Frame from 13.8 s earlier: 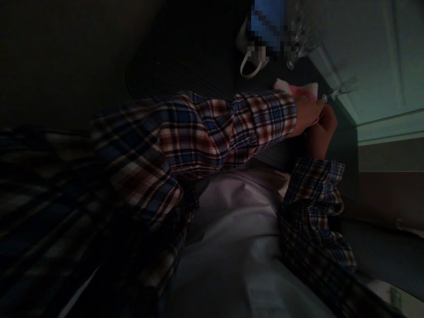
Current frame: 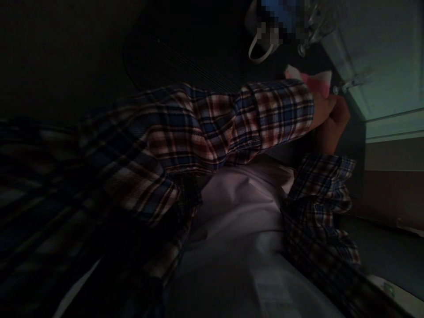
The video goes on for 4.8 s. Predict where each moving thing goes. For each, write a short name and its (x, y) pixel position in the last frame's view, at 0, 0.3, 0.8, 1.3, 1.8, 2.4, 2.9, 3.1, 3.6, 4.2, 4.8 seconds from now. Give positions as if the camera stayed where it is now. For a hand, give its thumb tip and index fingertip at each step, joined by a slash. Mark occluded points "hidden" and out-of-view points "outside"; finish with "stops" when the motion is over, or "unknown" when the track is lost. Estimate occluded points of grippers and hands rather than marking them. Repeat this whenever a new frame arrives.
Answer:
pink and white cloth: (313, 83) (313, 82) (314, 79) (312, 81) (313, 84) (317, 86) (317, 87) (313, 87) (311, 88) (309, 90) (308, 90)
left hand: (329, 111)/(325, 105) (322, 107)/(325, 105) (320, 111)/(333, 104) (327, 119)/(337, 104) (339, 112)/(331, 110) (347, 113)/(342, 112) (344, 113)/(342, 114) (340, 115)/(339, 112) (337, 114)/(335, 109) (334, 114)/(333, 112) (329, 114)/(329, 110)
right hand: (318, 110)/(320, 109) (317, 111)/(319, 105) (328, 103)/(327, 102) (333, 104)/(327, 106) (340, 104)/(331, 107) (341, 107)/(335, 112) (342, 106)/(337, 112) (337, 107)/(332, 112) (335, 108)/(329, 112) (331, 110)/(325, 112) (324, 111)/(321, 116)

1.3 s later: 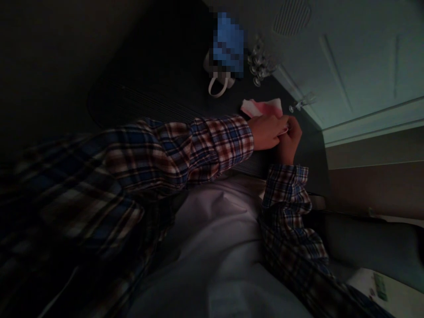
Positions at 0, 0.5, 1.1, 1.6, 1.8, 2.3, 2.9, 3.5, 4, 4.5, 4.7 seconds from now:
left hand: (279, 135)/(284, 124) (285, 129)/(281, 128) (290, 130)/(288, 129) (288, 131)/(288, 131) (286, 132)/(286, 130) (285, 131)/(284, 127) (282, 131)/(283, 130) (279, 131)/(280, 128) (274, 132)/(279, 129) (277, 134)/(281, 129) (272, 134)/(278, 127)
right hand: (281, 123)/(278, 125) (285, 124)/(281, 125) (287, 126)/(284, 129) (287, 125)/(286, 130) (284, 126)/(283, 130) (283, 127)/(281, 130) (281, 128)/(278, 129) (277, 129)/(276, 132) (275, 128)/(278, 134) stops

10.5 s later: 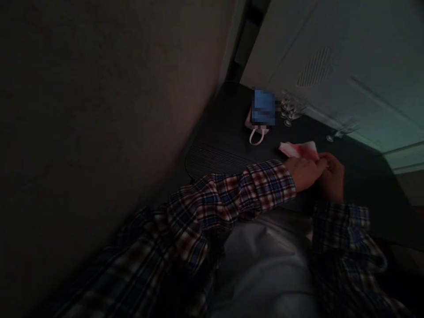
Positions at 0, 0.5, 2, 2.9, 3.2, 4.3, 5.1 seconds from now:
left hand: (316, 168)/(320, 164) (315, 169)/(317, 164) (317, 169)/(317, 164) (322, 172)/(319, 166) (320, 172)/(321, 167) (322, 172)/(327, 163) (326, 170)/(325, 163)
right hand: (317, 167)/(312, 161) (317, 161)/(312, 160) (318, 159)/(310, 159) (320, 162)/(313, 161) (321, 163)/(313, 160) (324, 161)/(316, 162) (324, 160)/(317, 163)

